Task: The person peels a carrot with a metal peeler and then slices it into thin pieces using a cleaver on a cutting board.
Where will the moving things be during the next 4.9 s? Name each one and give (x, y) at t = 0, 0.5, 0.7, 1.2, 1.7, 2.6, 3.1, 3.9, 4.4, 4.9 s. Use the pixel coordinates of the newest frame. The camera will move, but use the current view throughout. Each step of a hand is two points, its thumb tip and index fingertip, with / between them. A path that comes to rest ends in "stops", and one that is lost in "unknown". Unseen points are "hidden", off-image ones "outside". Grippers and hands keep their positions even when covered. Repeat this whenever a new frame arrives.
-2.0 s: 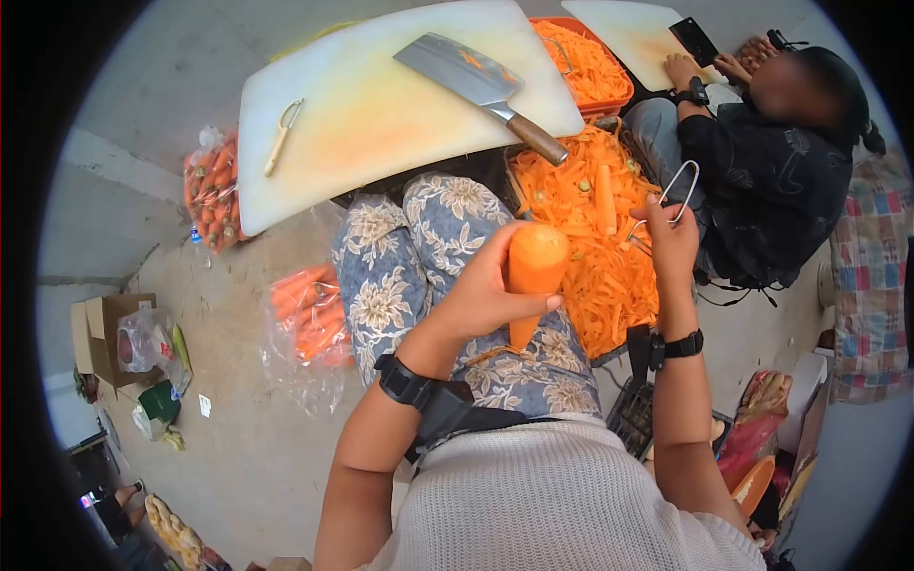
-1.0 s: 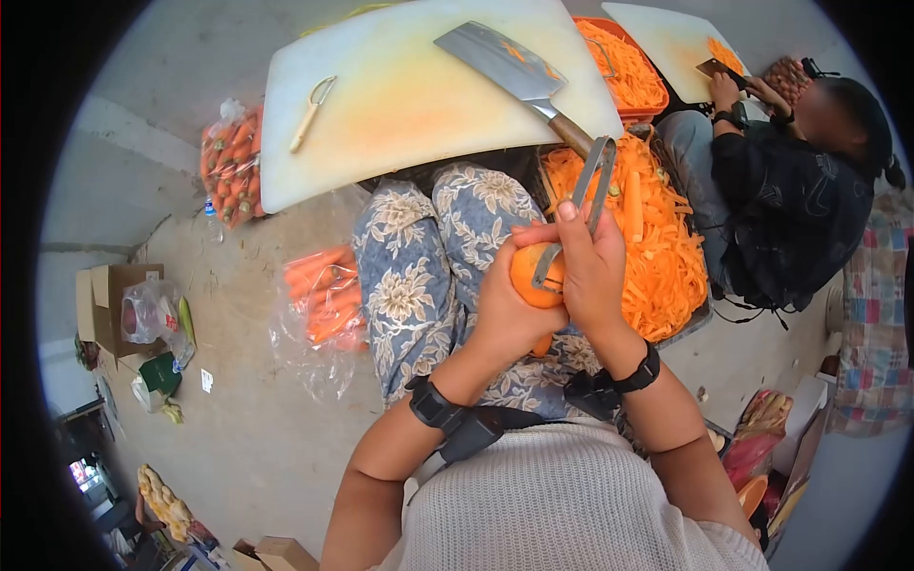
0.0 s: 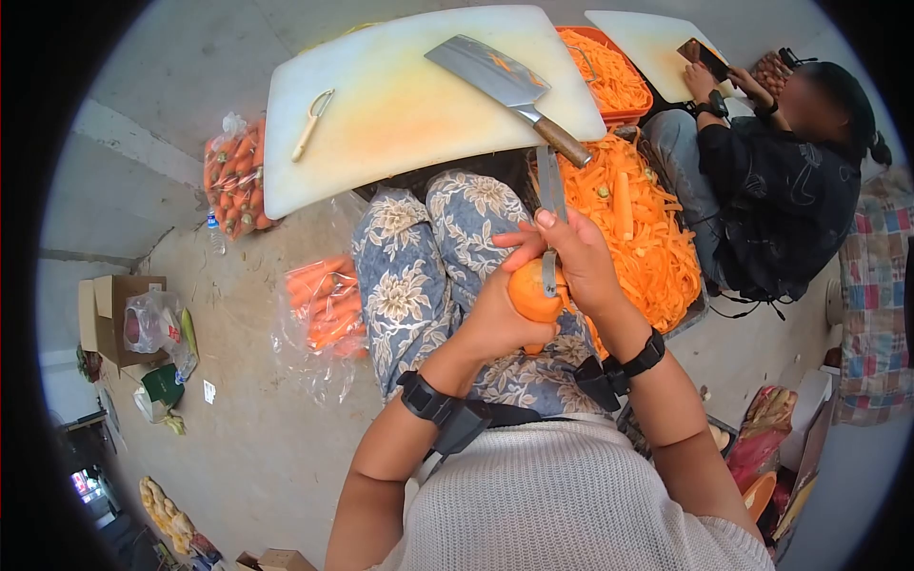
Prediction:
large peeled carrot: (536, 295) (544, 304) (552, 286) (556, 303) (555, 319) (556, 313) (562, 316) (588, 323) (596, 323) (599, 323)
metal Y-shaped peeler: (551, 221) (538, 224) (572, 201) (561, 214) (535, 240) (549, 229) (545, 233) (588, 237) (602, 234) (655, 247)
left hand: (559, 325)/(560, 275) (556, 345)/(566, 277) (570, 325)/(549, 240) (572, 341)/(579, 289) (549, 363)/(571, 326) (571, 347)/(574, 293) (563, 353)/(576, 315) (576, 363)/(599, 323) (581, 360)/(606, 330) (594, 359)/(620, 313)
right hand: (537, 212)/(529, 234) (529, 213)/(519, 241) (555, 194)/(541, 215) (546, 211)/(540, 229) (519, 244)/(528, 259) (532, 229)/(537, 247) (530, 231)/(534, 250) (577, 234)/(578, 256) (590, 231)/(587, 251) (673, 217)/(661, 229)

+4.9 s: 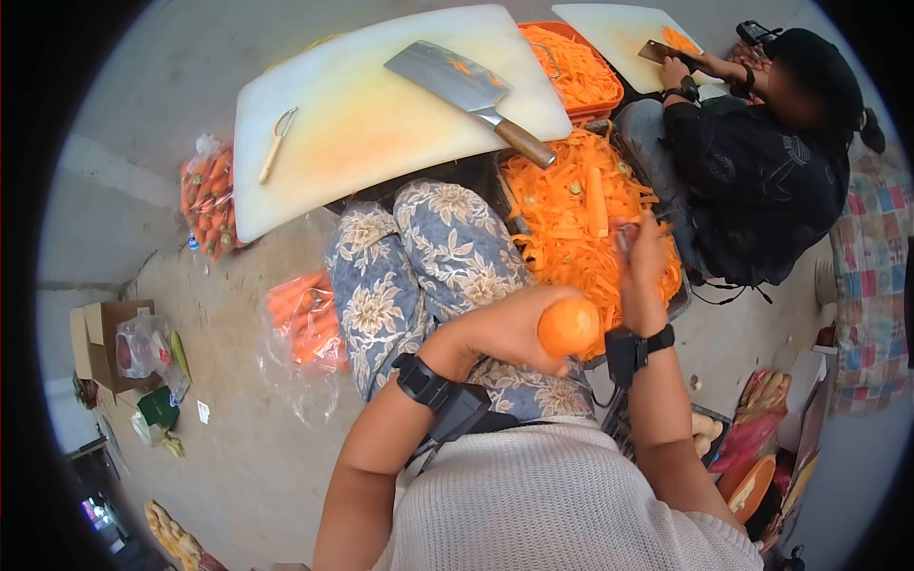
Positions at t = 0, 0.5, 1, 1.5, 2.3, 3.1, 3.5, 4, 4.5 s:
large peeled carrot: (567, 328) (509, 285) (489, 285) (495, 294) (533, 334) (538, 309) (552, 318) (554, 320) (554, 326)
metal Y-shaped peeler: (628, 243) (582, 207) (520, 219) (517, 220) (527, 232) (563, 229) (553, 234) (559, 235) (566, 243)
left hand: (564, 365)/(588, 316) (539, 306)/(517, 241) (523, 304)/(500, 241) (520, 324)/(512, 247) (537, 376)/(563, 314) (570, 352)/(565, 265) (564, 345)/(569, 306) (566, 348)/(570, 305) (567, 354)/(573, 303)
right hand: (645, 212)/(634, 224) (568, 197)/(568, 213) (504, 212)/(508, 229) (502, 211)/(507, 230) (515, 223)/(522, 247) (549, 229)/(558, 245) (523, 251)/(554, 260) (536, 236)/(551, 255) (544, 246)/(558, 262)

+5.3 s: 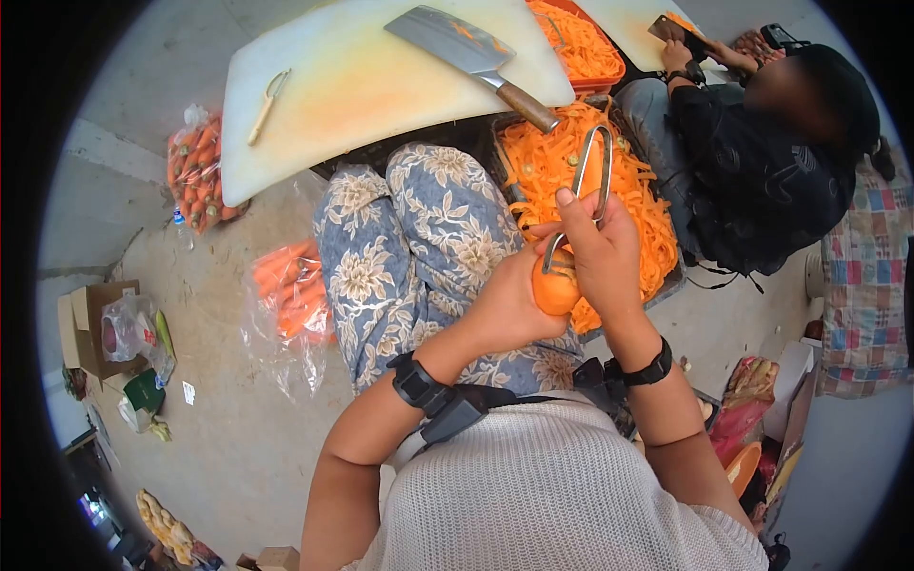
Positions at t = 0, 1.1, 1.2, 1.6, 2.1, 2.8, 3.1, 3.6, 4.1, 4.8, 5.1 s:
large peeled carrot: (556, 287) (562, 299) (561, 293) (564, 302) (556, 289) (564, 297) (573, 294) (530, 275) (474, 263) (339, 139) (326, 115)
metal Y-shaped peeler: (583, 200) (559, 201) (562, 192) (615, 163) (616, 185) (566, 196) (588, 189) (649, 239) (610, 218) (568, 189) (482, 90)
left hand: (568, 311)/(571, 265) (569, 329)/(574, 296) (568, 324)/(574, 290) (565, 319)/(571, 285) (566, 325)/(573, 267) (571, 327)/(576, 290) (579, 326)/(581, 293) (557, 326)/(552, 264) (500, 276)/(484, 225) (285, 135)/(292, 126) (287, 105)/(282, 114)
right hand: (565, 192)/(575, 216) (539, 196)/(559, 220) (540, 187)/(558, 215) (582, 162)/(596, 183) (601, 175)/(602, 196) (539, 202)/(565, 219) (563, 184)/(583, 208) (631, 238)/(646, 249) (594, 224)/(613, 232) (549, 209)/(570, 208) (472, 115)/(491, 87)

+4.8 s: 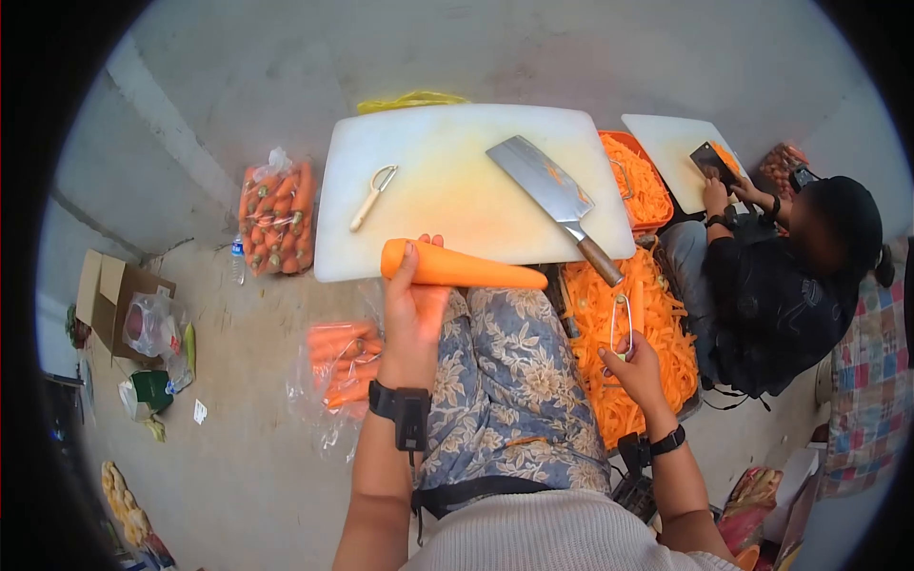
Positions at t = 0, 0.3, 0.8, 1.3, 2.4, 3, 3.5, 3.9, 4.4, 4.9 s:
large peeled carrot: (454, 267) (435, 232) (448, 244) (469, 237) (468, 236) (468, 236) (466, 231) (455, 236) (447, 240) (441, 235)
metal Y-shaped peeler: (621, 335) (573, 249) (515, 177) (463, 195) (461, 194) (452, 163) stops
cleaver with wooden handle: (550, 194) (550, 194) (550, 194) (550, 194) (547, 191) (549, 195) (572, 206) (524, 231) (526, 252) (520, 249)
left hand: (408, 248)/(410, 237) (403, 212)/(390, 214) (427, 263)/(405, 228) (449, 258)/(437, 223) (432, 204)/(434, 180) (449, 200)/(441, 180) (451, 238)/(461, 221) (502, 247)/(510, 232) (500, 255)/(503, 243) (501, 242)/(505, 233)
right hand: (604, 351)/(620, 351) (562, 270)/(580, 247) (509, 195)/(527, 174) (504, 196)/(513, 167) (560, 259)/(571, 232) (564, 240)/(580, 211) (599, 240)/(603, 228) (589, 260)/(580, 239) (588, 270)/(585, 255) (586, 261)/(576, 245)

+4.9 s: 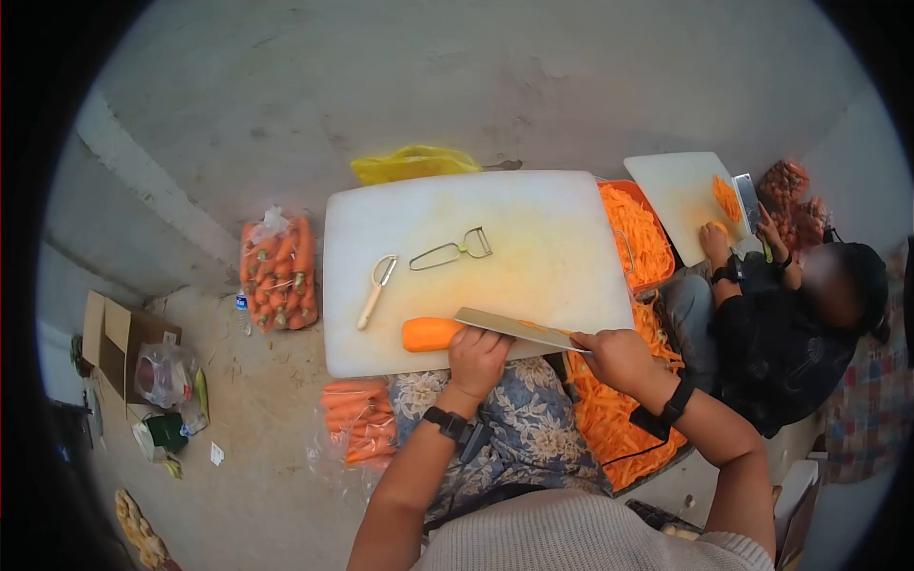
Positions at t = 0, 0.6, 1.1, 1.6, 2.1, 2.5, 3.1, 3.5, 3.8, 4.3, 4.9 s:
cleaver with wooden handle: (524, 331) (528, 336) (507, 326) (520, 333) (516, 330) (492, 322) (530, 339) (491, 323) (489, 320) (520, 339) (483, 320)
right hand: (587, 355)/(578, 339) (595, 364)/(586, 346) (575, 349)/(567, 338) (587, 361)/(578, 348) (586, 351)/(576, 341) (556, 349)/(547, 334) (596, 368)/(588, 349) (560, 352)/(551, 338) (550, 348)/(544, 335) (586, 372)/(580, 350) (558, 349)/(546, 339)

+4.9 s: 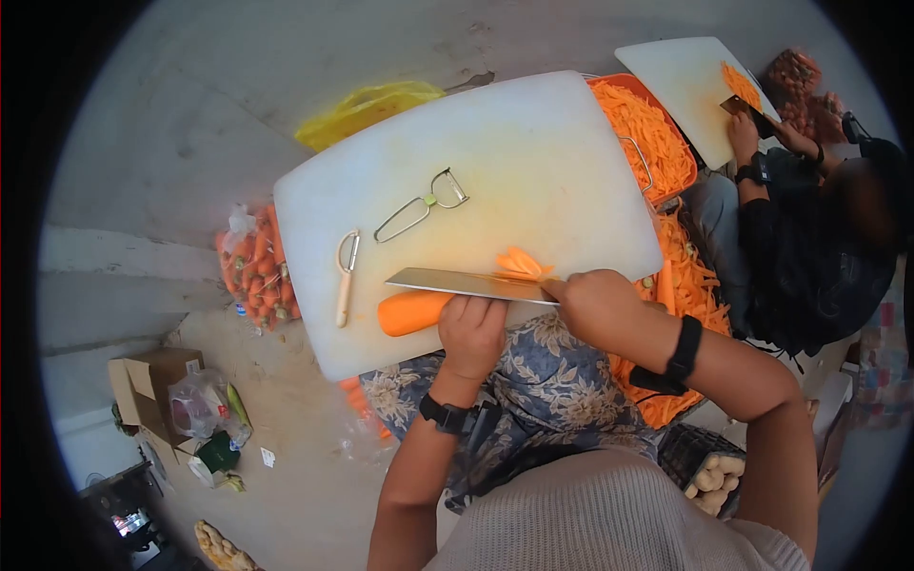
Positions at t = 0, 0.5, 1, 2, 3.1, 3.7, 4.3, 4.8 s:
cleaver with wooden handle: (474, 287) (495, 303) (501, 297) (500, 302) (459, 287) (498, 306) (518, 301) (458, 284)
left hand: (498, 307)/(504, 289) (495, 309)/(500, 295) (491, 301)/(495, 287) (490, 313)/(497, 297) (478, 318)/(474, 296) (485, 317)/(488, 302) (480, 314)/(487, 299) (489, 311)/(488, 302)
right hand: (572, 307)/(556, 294) (589, 327)/(580, 314) (601, 319)/(590, 307) (598, 331)/(582, 309) (542, 303)/(536, 297) (591, 331)/(577, 313) (607, 332)/(596, 308) (545, 305)/(544, 301)

